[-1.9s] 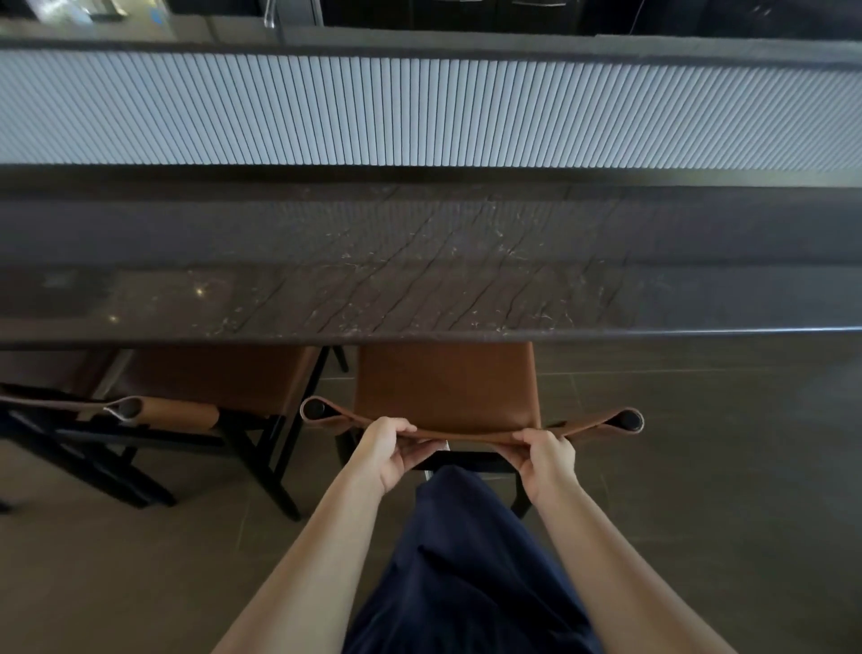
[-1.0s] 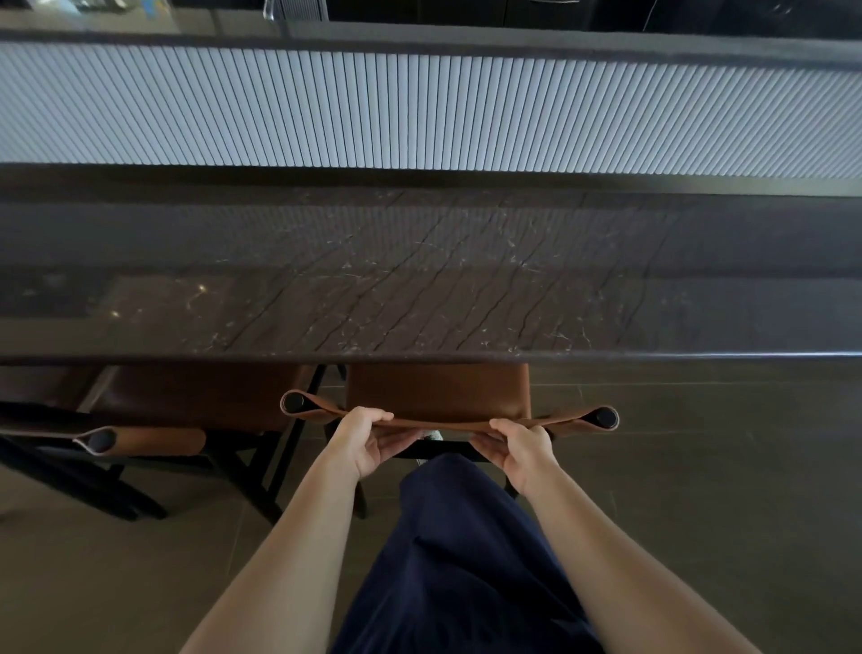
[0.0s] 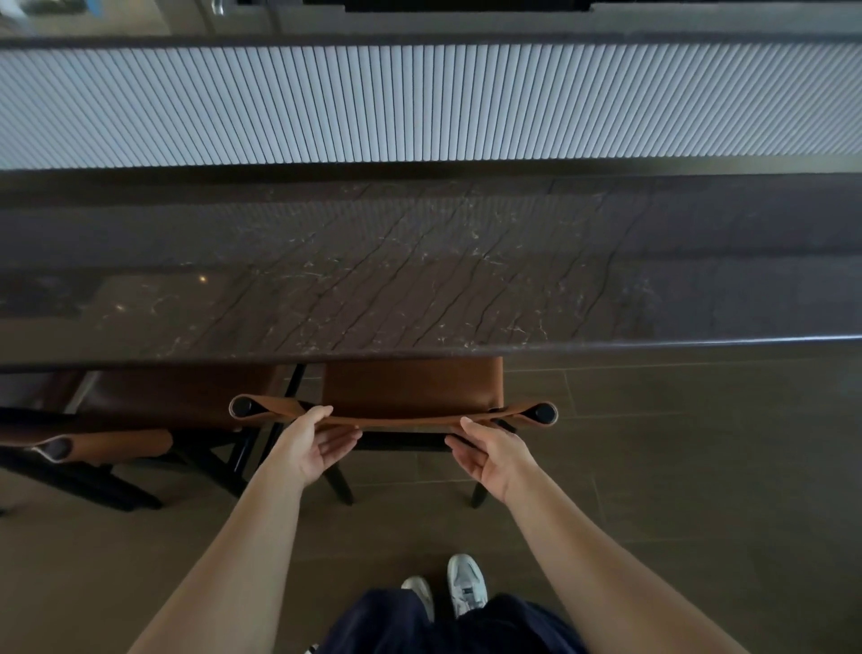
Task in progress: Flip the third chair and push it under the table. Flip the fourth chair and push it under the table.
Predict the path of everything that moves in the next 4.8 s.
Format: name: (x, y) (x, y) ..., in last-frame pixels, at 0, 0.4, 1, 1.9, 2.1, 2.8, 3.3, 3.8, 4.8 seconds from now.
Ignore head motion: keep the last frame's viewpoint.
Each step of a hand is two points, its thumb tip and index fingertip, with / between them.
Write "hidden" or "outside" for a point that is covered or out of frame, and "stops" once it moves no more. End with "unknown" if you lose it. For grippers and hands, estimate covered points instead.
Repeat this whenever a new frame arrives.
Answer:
brown leather chair with black frame: (409, 403) (409, 402) (495, 442) stops
left hand: (334, 412)/(341, 415) (333, 410)/(348, 418) (338, 422)/(355, 432) (511, 543)/(531, 567) outside outside unknown
right hand: (456, 425)/(458, 424) (473, 429)/(462, 427) (472, 452)/(464, 439) outside outside unknown

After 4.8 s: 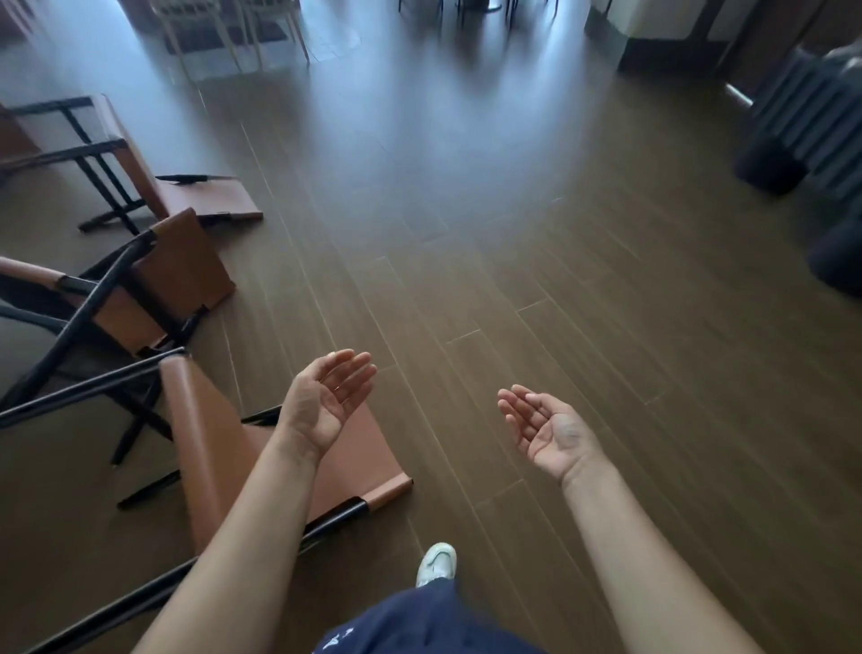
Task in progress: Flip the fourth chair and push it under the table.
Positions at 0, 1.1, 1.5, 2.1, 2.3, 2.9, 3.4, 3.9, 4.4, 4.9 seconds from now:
left hand: (339, 356)/(356, 353) (385, 251)/(394, 242) (327, 220)/(333, 213) (300, 210)/(296, 204) (318, 216)/(311, 209) (351, 280)/(343, 276) (364, 378)/(358, 378) (362, 422)/(359, 420) (366, 431)/(361, 432) (377, 433)/(369, 432)
right hand: (523, 399)/(510, 390) (482, 218)/(470, 216) (412, 188)/(400, 190) (337, 175)/(327, 184) (332, 176)/(324, 187) (343, 240)/(339, 248) (357, 347)/(355, 350) (360, 405)/(361, 403) (363, 419)/(366, 423) (371, 418)/(373, 423)

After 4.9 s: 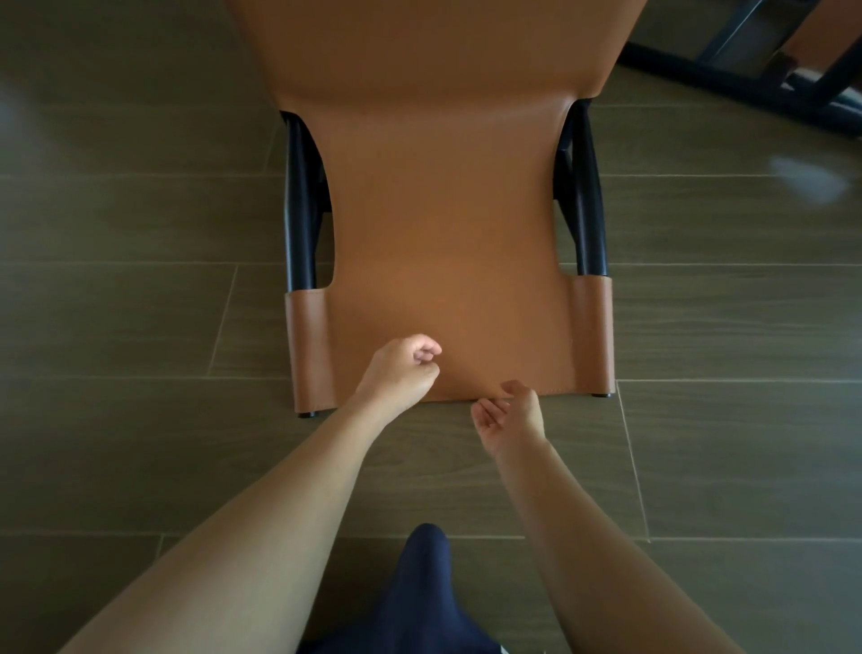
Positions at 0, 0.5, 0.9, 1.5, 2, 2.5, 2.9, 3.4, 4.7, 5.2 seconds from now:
brown leather chair with black frame: (438, 128) (437, 134) (438, 123) (435, 86) outside outside outside outside outside outside
left hand: (429, 366)/(445, 350) (421, 377)/(442, 362) (422, 383)/(443, 367) (406, 378)/(426, 331) (382, 281)/(407, 258) outside outside unknown
right hand: (493, 385)/(483, 390) (488, 383)/(478, 382) (483, 392)/(473, 376) (484, 376)/(479, 375) (515, 246)/(513, 265) outside outside unknown

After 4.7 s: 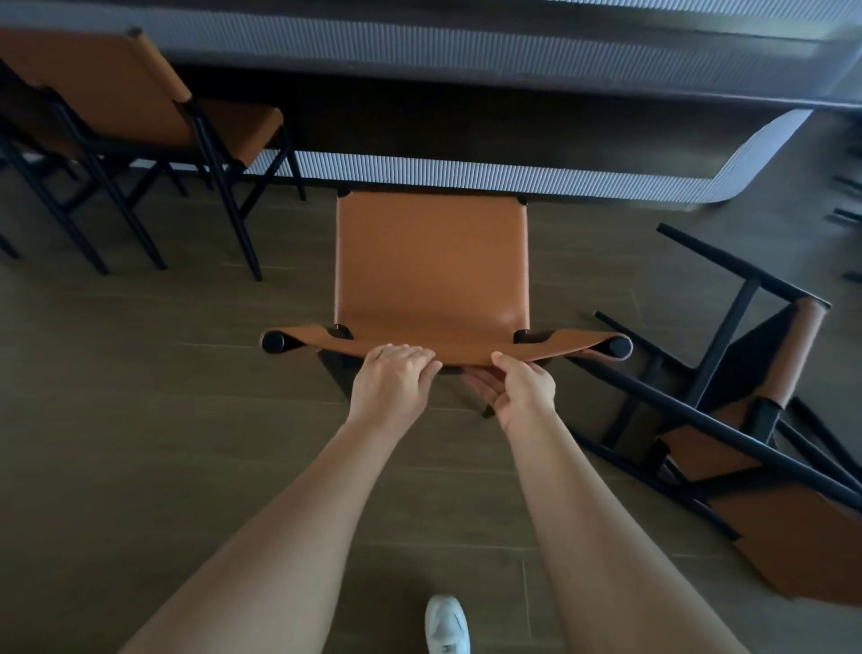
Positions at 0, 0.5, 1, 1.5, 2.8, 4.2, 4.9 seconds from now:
brown leather chair with black frame: (432, 297) (442, 239) (434, 206) (430, 194) (438, 197) (443, 132) (438, 68)
left hand: (433, 359)/(427, 350) (433, 277)/(427, 276) (429, 226)/(428, 235) (429, 212)/(430, 216) (403, 199)/(395, 220) (396, 92)/(395, 134) (406, 25)/(409, 33)
right hand: (491, 359)/(493, 354) (485, 280)/(489, 280) (480, 233)/(481, 237) (480, 226)/(484, 224) (499, 211)/(502, 226) (491, 116)/(505, 129) (489, 30)/(491, 38)

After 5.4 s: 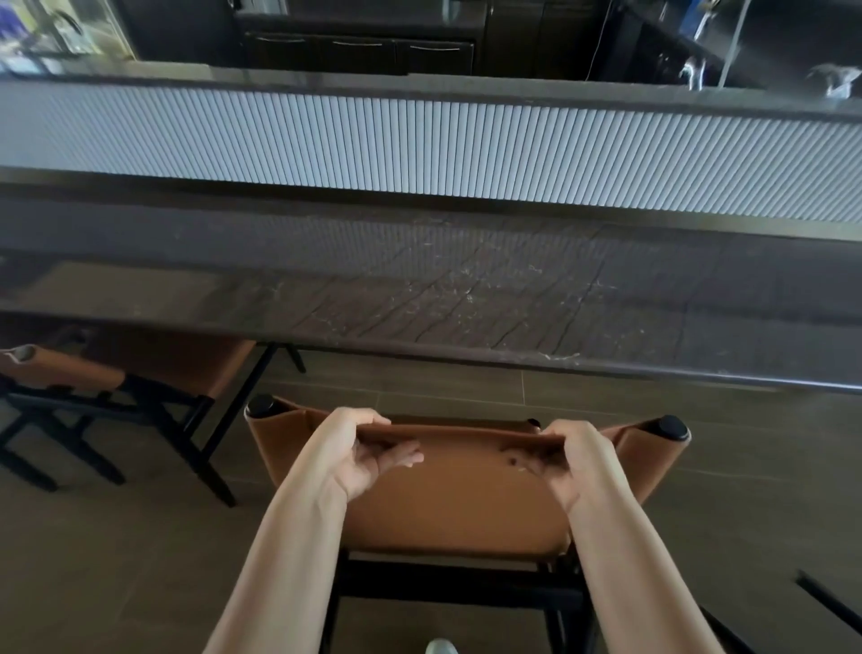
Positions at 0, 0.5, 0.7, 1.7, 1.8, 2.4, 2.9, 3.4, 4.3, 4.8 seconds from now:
brown leather chair with black frame: (455, 499) (413, 425) (388, 393) (340, 382) (339, 383) (335, 385) (330, 390) (340, 375) (350, 371) (338, 364)
left hand: (392, 424)/(400, 426) (347, 356)/(356, 357) (330, 331)/(340, 327) (287, 336)/(298, 331) (286, 339)/(298, 334) (281, 355)/(290, 350) (278, 383)/(277, 373) (293, 376)/(294, 369) (295, 366)/(301, 363) (278, 352)/(284, 348)
right hand: (537, 443)/(535, 429) (484, 369)/(487, 360) (462, 347)/(466, 340) (396, 350)/(397, 346) (397, 354)/(399, 349) (400, 374)/(404, 370) (394, 401)/(404, 393) (394, 386)/(401, 379) (394, 374)/(396, 373) (386, 346)/(385, 350)

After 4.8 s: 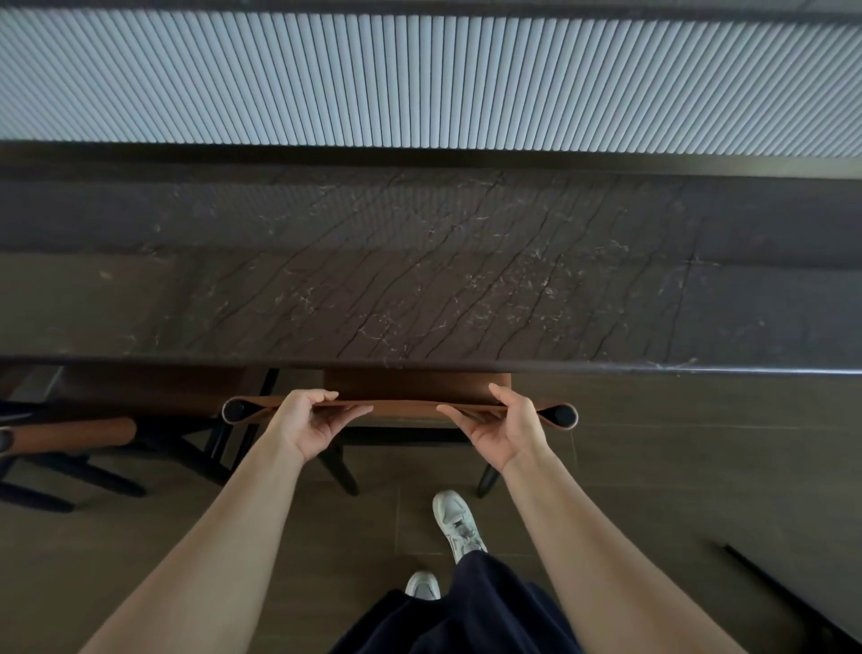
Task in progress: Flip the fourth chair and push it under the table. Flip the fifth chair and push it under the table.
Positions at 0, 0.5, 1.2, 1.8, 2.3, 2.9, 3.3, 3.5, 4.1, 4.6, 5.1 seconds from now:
brown leather chair with black frame: (411, 402) (407, 410) (402, 469) (402, 469) (402, 469) (402, 469) hidden hidden hidden hidden hidden
left hand: (337, 399)/(340, 387) (339, 387)/(341, 387) (472, 529)/(483, 507) outside outside unknown
right hand: (481, 385)/(475, 385) (499, 404)/(483, 401) (657, 587)/(631, 554) outside unknown

